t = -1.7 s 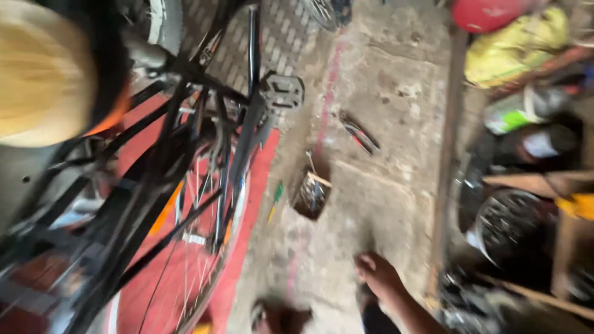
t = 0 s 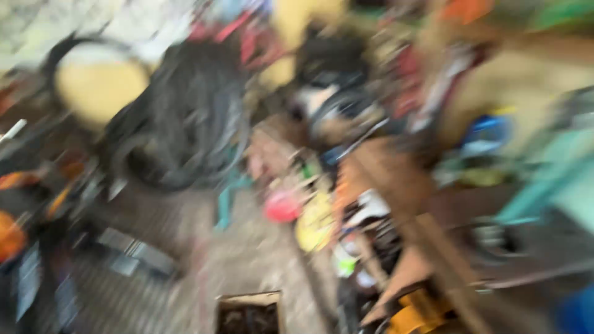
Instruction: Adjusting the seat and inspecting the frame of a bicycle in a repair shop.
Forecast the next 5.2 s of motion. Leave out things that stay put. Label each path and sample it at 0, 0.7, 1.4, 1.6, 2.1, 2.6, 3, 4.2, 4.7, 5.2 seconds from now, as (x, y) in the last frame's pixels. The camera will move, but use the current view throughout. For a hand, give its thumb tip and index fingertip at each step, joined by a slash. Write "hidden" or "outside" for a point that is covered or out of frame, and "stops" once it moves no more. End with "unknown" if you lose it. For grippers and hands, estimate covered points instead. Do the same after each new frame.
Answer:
blue cardboard box of small parts: hidden (412, 168) (478, 72) (488, 82) (545, 63) outside stops
dark grey rag: hidden hidden (456, 102) (458, 108) (486, 106) (336, 213) (317, 234) (334, 251) hidden hidden
small round black tin: hidden hidden (469, 216) (469, 216) (469, 216) (469, 216) (469, 216) (532, 211) hidden outside
right hand: (267, 323)/(266, 311) (449, 244)/(484, 199) (493, 92)/(540, 57) (497, 100)/(542, 73) (569, 70)/outside (380, 188)/(381, 185) (369, 210)/(379, 197) (524, 245)/(543, 241) unknown

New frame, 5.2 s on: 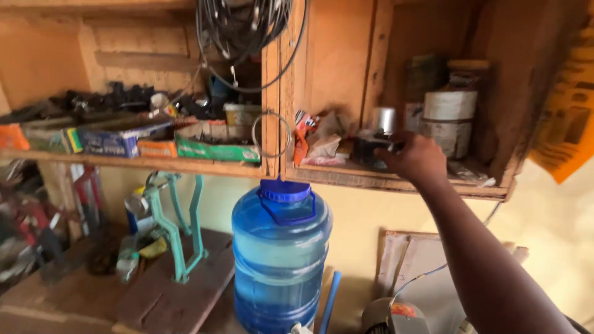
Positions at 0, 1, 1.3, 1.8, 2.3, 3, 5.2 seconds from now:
left hand: (290, 328)/(308, 313) outside unknown
right hand: (378, 155)/(395, 144) outside outside outside outside outside unknown

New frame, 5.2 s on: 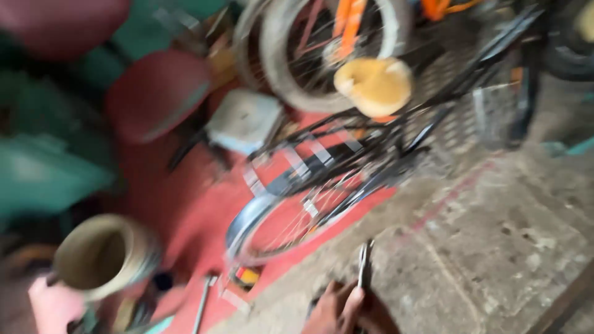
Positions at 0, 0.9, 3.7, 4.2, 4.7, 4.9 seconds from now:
metal-handled claw hammer: (203, 302) (203, 302) (203, 302) (229, 299) outside outside
long silver wrench: hidden hidden (241, 279) (249, 288) (178, 272) (84, 252)
left hand: (359, 294)/(358, 281) outside unknown

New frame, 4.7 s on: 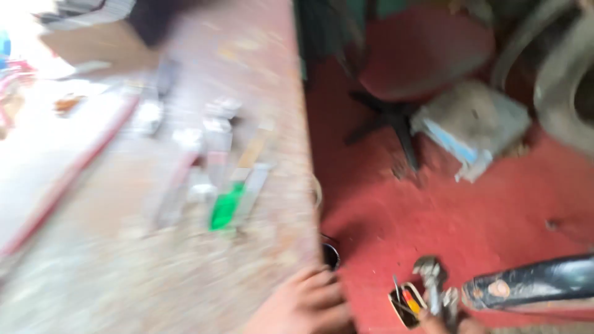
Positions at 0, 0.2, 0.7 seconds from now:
metal-handled claw hammer: (333, 320) outside (108, 225)
long silver wrench: (368, 267) (390, 213) hidden
left hand: outside/(332, 329) (340, 329)/(330, 320) (169, 303)/(157, 310)

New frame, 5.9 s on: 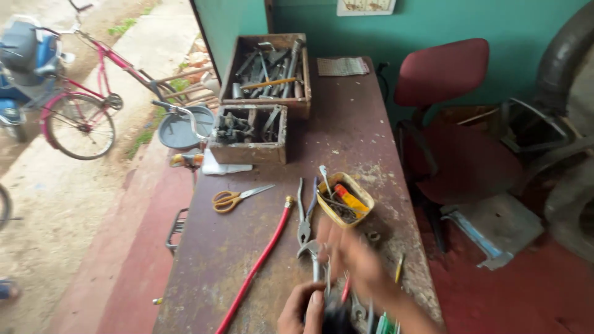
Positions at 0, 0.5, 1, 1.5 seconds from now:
dark grey rag: (336, 315) outside outside outside
orange-handled scissors: (237, 198) (245, 196) (248, 266) hidden
left hand: (318, 295)/(322, 289) (238, 207)/(231, 184) (241, 269)/(244, 274) outside

